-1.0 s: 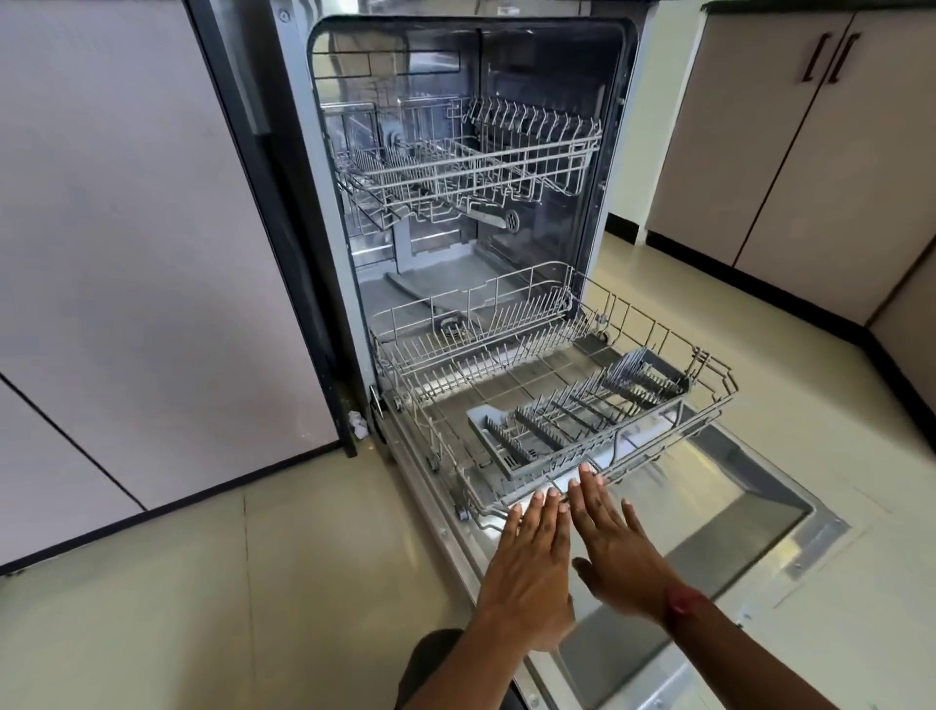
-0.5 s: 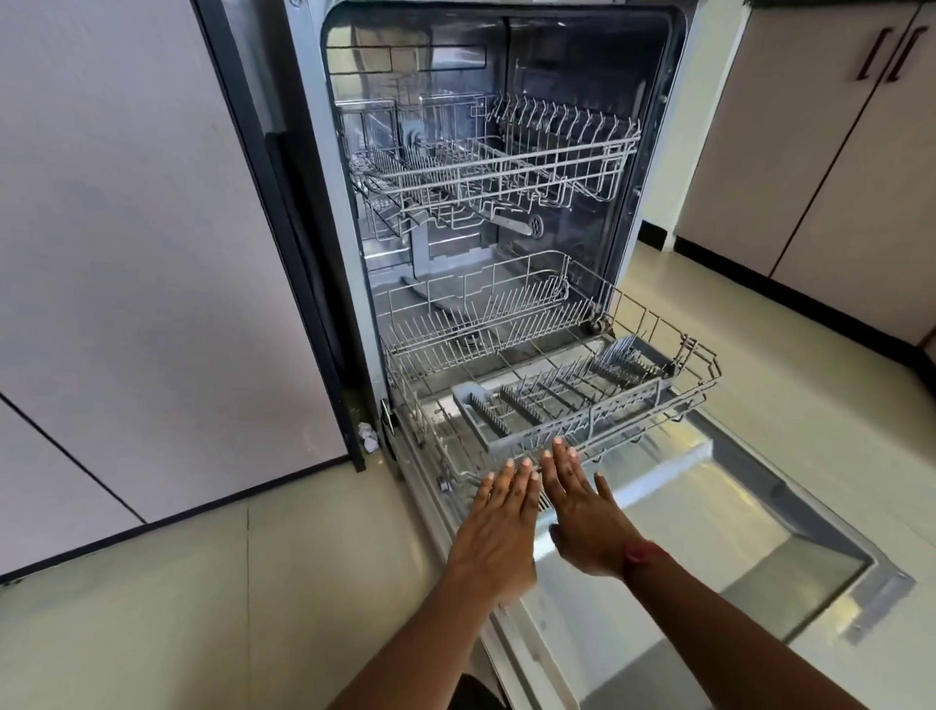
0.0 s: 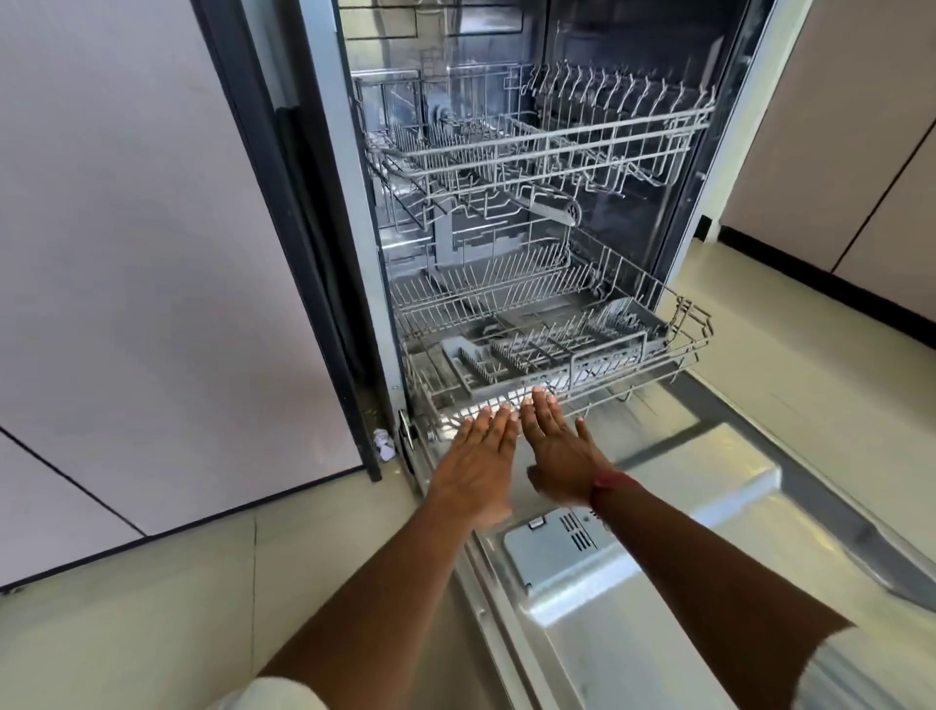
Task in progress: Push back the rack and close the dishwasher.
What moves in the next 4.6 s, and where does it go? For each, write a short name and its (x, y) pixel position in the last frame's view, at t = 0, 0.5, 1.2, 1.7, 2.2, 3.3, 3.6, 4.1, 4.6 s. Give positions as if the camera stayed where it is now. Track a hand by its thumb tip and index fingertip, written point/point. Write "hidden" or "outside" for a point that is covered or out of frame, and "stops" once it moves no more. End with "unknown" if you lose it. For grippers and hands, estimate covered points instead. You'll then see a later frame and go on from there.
lower wire dishwasher rack with cutlery tray: (538, 331) (514, 307) (508, 290) (508, 307) stops
stainless steel dishwasher door: (658, 542) (658, 542) (658, 542) (658, 542) (658, 542) (641, 546) (663, 543) (704, 483) (694, 376)
left hand: (504, 492)/(515, 409) (470, 432)/(477, 363) (455, 395)/(465, 340) (535, 563)/(523, 495) outside outside outside outside outside
right hand: (537, 465)/(526, 397) (486, 411)/(492, 356) (493, 383)/(475, 331) (529, 572)/(542, 503) outside outside outside outside outside

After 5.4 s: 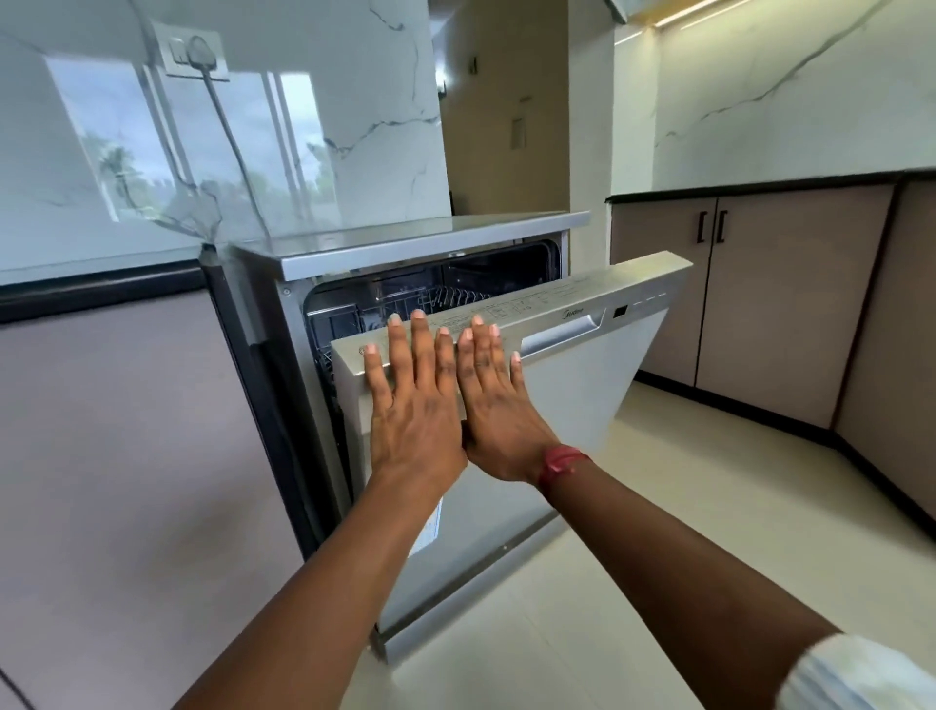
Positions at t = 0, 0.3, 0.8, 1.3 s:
stainless steel dishwasher door: (505, 439) (482, 429) (467, 423) (466, 421)
left hand: (460, 416)/(436, 319) (423, 388)/(403, 283) (388, 347)/(362, 256) (389, 341)/(357, 257)
right hand: (443, 419)/(465, 334) (400, 373)/(421, 297) (379, 340)/(384, 268) (376, 333)/(380, 268)

